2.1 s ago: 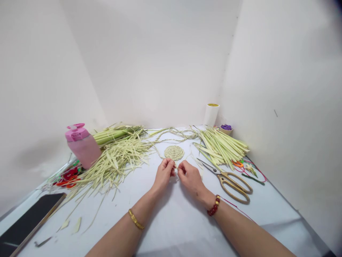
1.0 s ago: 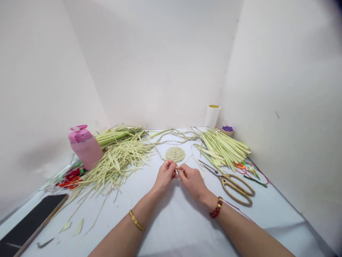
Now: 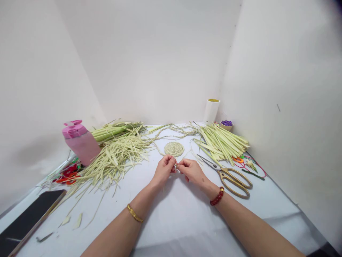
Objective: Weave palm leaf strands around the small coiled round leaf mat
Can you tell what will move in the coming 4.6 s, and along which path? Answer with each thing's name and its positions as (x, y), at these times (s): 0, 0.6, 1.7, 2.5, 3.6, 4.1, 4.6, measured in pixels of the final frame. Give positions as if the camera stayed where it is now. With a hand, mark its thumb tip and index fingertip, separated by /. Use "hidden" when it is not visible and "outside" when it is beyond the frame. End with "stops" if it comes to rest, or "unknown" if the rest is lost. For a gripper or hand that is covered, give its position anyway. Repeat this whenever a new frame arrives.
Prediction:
thin palm leaf strand: (176, 167) (176, 165) (176, 166) (176, 165) (182, 162) (181, 162) (179, 164)
right hand: (179, 167)/(179, 172) (178, 165)/(178, 169) (180, 165)/(176, 168) (181, 163)/(178, 169) (189, 153)/(187, 158) (188, 155)/(185, 159) (187, 156)/(187, 161)

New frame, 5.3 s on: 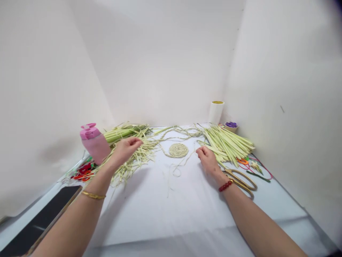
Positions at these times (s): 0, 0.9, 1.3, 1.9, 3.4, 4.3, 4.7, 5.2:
thin palm leaf strand: (184, 163) (188, 161) (183, 161) (189, 160) (193, 157) (185, 161) (184, 159) (190, 154)
left hand: (142, 143)/(141, 146) (178, 160)/(178, 163) (176, 151)/(176, 157) (179, 152)/(183, 155) (188, 153)/(187, 158) (183, 159)/(182, 164) (180, 149)/(181, 149) (189, 153)/(191, 153)
right hand: (199, 150)/(201, 155) (196, 152)/(193, 154) (193, 154)/(193, 158) (194, 153)/(195, 154) (199, 149)/(199, 148) (188, 160)/(186, 164) (189, 156)/(190, 160) (190, 154)/(192, 160)

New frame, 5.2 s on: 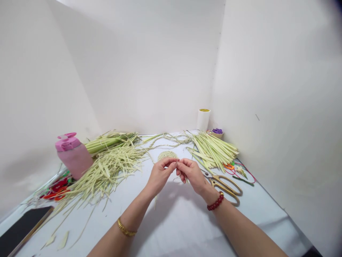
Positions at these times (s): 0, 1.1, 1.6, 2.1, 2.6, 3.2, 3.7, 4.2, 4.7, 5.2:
thin palm leaf strand: (177, 163) (175, 171) (173, 171) (176, 172) (173, 170) (177, 167) (172, 175) (168, 175) (168, 176) (172, 169)
left hand: (176, 163)/(178, 162) (176, 165)/(177, 168) (174, 165)/(173, 172) (177, 167)/(175, 175) (173, 166)/(173, 172) (172, 166)/(174, 173) (158, 166)/(159, 170) (151, 167)/(152, 171) (157, 160)/(159, 166) (169, 165)/(171, 166)
right hand: (177, 163)/(179, 170) (174, 172)/(174, 178) (174, 170)/(172, 167) (178, 167)/(179, 170) (174, 169)/(173, 161) (184, 161)/(184, 165) (186, 161)/(188, 164) (183, 164)/(184, 167) (181, 165)/(182, 169) (174, 169)/(175, 175)

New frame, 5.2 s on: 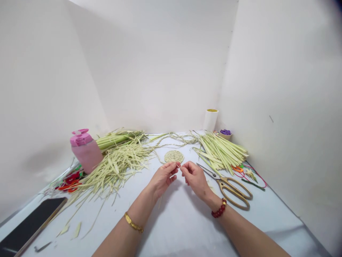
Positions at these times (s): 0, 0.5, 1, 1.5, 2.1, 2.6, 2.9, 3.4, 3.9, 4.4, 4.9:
thin palm leaf strand: (180, 168) (178, 171) (176, 177) (183, 168) (182, 168) (182, 169) (183, 168) (183, 169) stops
left hand: (177, 163)/(179, 165) (179, 165)/(175, 168) (178, 174)/(176, 179) (182, 167)/(181, 169) (180, 167)/(180, 169) (181, 169)/(182, 171) (180, 169)/(182, 169) (180, 169)/(183, 168) (180, 168)/(179, 172) (180, 168)/(180, 173) (178, 167)/(179, 169)
right hand: (182, 168)/(184, 174) (181, 172)/(181, 176) (180, 175)/(175, 178) (187, 166)/(186, 169) (184, 164)/(184, 169) (185, 165)/(185, 169) (184, 162)/(186, 168) (182, 168)/(182, 169) (183, 165)/(185, 168) (185, 169)/(184, 173) (183, 168)/(186, 172)

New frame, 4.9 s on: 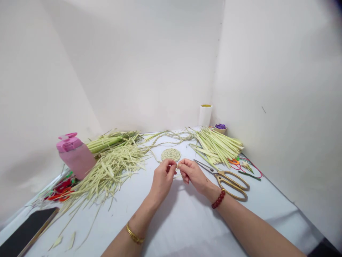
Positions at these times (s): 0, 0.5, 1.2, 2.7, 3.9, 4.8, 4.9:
thin palm leaf strand: (177, 168) (177, 166) (176, 169) (178, 166) (182, 160) (176, 167) (175, 167)
left hand: (175, 166)/(176, 167) (175, 168)/(176, 169) (174, 168)/(174, 172) (175, 165)/(176, 169) (175, 164)/(176, 169) (176, 167)/(175, 175) (175, 163)/(176, 173)
right hand: (179, 166)/(183, 170) (180, 165)/(182, 170) (181, 167)/(179, 170) (183, 164)/(181, 167) (193, 156)/(191, 160) (179, 167)/(175, 170) (180, 167)/(176, 171)

